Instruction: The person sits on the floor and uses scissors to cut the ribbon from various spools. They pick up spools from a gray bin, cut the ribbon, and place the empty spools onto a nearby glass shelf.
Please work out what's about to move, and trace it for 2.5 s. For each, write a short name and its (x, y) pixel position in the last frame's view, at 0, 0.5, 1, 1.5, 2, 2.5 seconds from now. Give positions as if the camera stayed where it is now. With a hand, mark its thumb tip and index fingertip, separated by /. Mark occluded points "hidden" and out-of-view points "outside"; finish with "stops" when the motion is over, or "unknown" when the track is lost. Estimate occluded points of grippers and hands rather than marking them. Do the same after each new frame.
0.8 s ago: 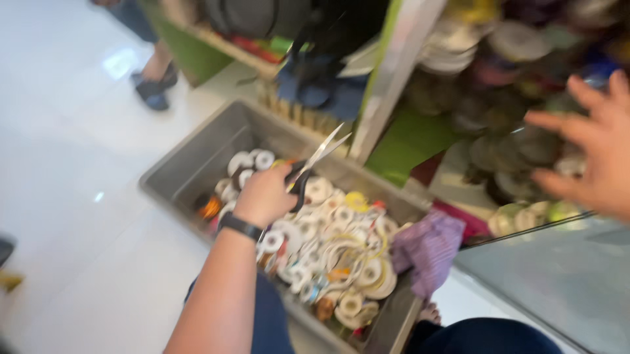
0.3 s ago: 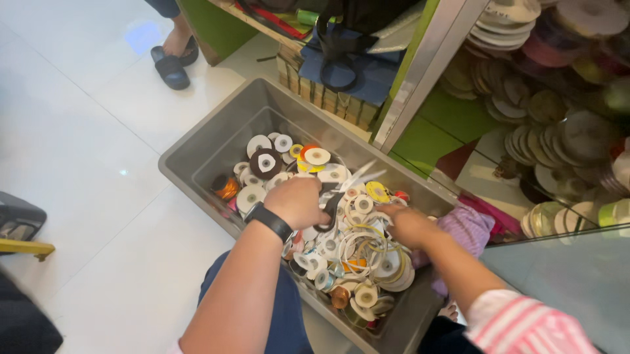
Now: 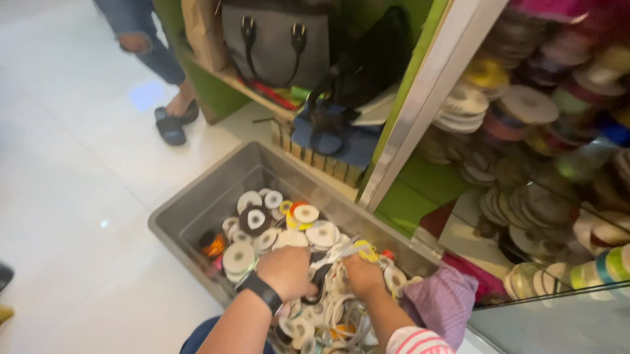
black-handled scissors: (327, 262) (351, 244) (388, 247) (392, 254) (376, 246) (380, 254)
small white spool of blue ribbon: hidden (386, 271) (418, 275) (413, 280) (613, 175) outside
left hand: (315, 287)/(305, 266) (353, 283)/(334, 251) (412, 297)/(398, 261) (408, 294)/(397, 264) (400, 287)/(385, 256) (403, 297)/(388, 262)
right hand: (350, 270)/(344, 261) (383, 287)/(385, 266) (424, 284)/(421, 253) (400, 302)/(411, 258) outside/(620, 156) outside

